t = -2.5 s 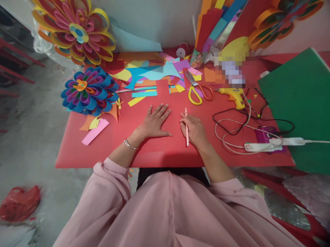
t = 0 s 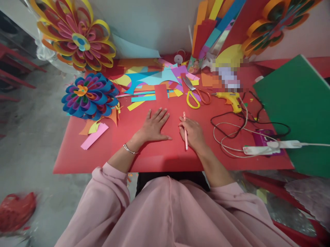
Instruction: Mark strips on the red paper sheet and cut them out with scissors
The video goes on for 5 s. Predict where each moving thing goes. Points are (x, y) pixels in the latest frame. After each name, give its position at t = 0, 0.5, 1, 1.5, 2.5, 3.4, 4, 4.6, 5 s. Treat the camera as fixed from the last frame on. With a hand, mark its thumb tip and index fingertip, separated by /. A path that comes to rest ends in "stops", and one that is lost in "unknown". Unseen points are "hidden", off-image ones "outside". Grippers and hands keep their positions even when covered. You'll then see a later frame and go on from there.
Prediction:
pink pencil: (186, 131) (185, 131) (191, 124) (177, 111) (174, 114) (187, 166) (192, 181) (186, 161) (176, 115)
right hand: (181, 127)/(178, 127) (181, 127)/(178, 127) (183, 115)/(178, 112) (170, 105)/(169, 105) (170, 108)/(168, 108) (181, 155)/(175, 153) (184, 167)/(178, 164) (180, 151)/(175, 150) (171, 109)/(169, 111)

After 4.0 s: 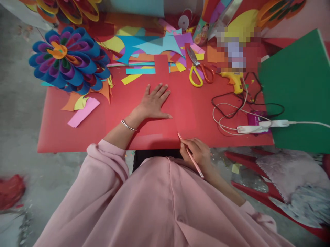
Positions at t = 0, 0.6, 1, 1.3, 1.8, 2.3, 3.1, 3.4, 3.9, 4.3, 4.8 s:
pink pencil: (191, 156) (186, 138) (176, 92) (175, 86) (177, 107) (178, 114) stops
red paper strip template: (162, 74) (162, 74) (162, 74) (162, 74) (162, 74) (163, 78) (161, 77) (160, 78) (158, 78) stops
red paper sheet: (173, 105) (173, 105) (173, 105) (173, 105) (169, 108) (170, 112) (169, 110) (169, 110) (168, 108) stops
left hand: (172, 117)/(170, 91) (171, 118)/(170, 91) (171, 118)/(170, 92) (171, 119)/(170, 92) (171, 118)/(170, 92) (172, 123)/(171, 97) (169, 123)/(167, 96) (168, 123)/(167, 98) (165, 122)/(164, 98) stops
right hand: (184, 144)/(178, 141) (181, 129)/(175, 128) (172, 85)/(169, 88) (171, 77)/(167, 79) (172, 104)/(170, 105) (172, 110)/(171, 110) (171, 110)/(171, 109) (171, 110)/(171, 110) (168, 112)/(171, 109) stops

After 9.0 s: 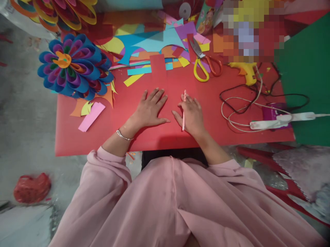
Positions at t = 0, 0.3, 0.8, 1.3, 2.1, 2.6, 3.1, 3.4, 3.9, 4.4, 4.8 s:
pink pencil: (184, 110) (184, 111) (184, 111) (184, 111) (189, 99) (177, 93) (175, 94) (175, 93) (175, 92) (177, 102) (183, 128)
right hand: (173, 112)/(176, 107) (173, 112)/(176, 108) (173, 111)/(176, 108) (173, 111)/(176, 108) (182, 90)/(178, 86) (170, 85)/(167, 86) (170, 85)/(167, 87) (170, 85)/(167, 87) (170, 84)/(167, 86) (172, 95)/(170, 97) (177, 119)/(174, 119)

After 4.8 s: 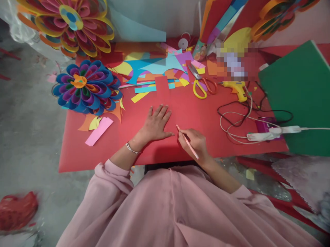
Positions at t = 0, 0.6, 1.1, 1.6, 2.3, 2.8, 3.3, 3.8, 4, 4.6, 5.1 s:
pink pencil: (187, 141) (190, 148) (195, 165) (199, 174) (185, 126) (180, 103) (181, 116) (204, 88) (205, 90) (193, 70) (188, 115)
scissors with yellow and red handles: (200, 80) (200, 80) (200, 80) (200, 80) (200, 80) (200, 80) (200, 80) (200, 79) (199, 81) (183, 64) (186, 66)
right hand: (181, 132)/(179, 133) (184, 141)/(181, 141) (187, 153)/(184, 153) (189, 160)/(185, 161) (178, 119)/(176, 121) (173, 97)/(171, 97) (175, 112)/(175, 110) (202, 91)/(205, 86) (203, 92)/(206, 87) (189, 71)/(189, 67) (179, 114)/(180, 115)

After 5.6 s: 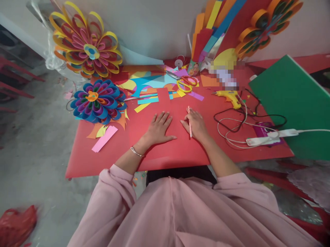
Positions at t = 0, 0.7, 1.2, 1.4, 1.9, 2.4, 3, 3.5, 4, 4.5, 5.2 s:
pink pencil: (190, 122) (189, 122) (189, 122) (189, 122) (189, 121) (189, 122) (189, 123) (190, 123) (190, 121) (189, 120) (180, 115)
right hand: (181, 121)/(183, 121) (182, 121)/(182, 121) (181, 121)/(182, 122) (181, 121)/(182, 121) (181, 122)/(182, 120) (181, 122)/(181, 120) (181, 121)/(183, 122) (181, 121)/(183, 122) (181, 121)/(182, 120) (181, 122)/(182, 120) (173, 110)/(171, 108)

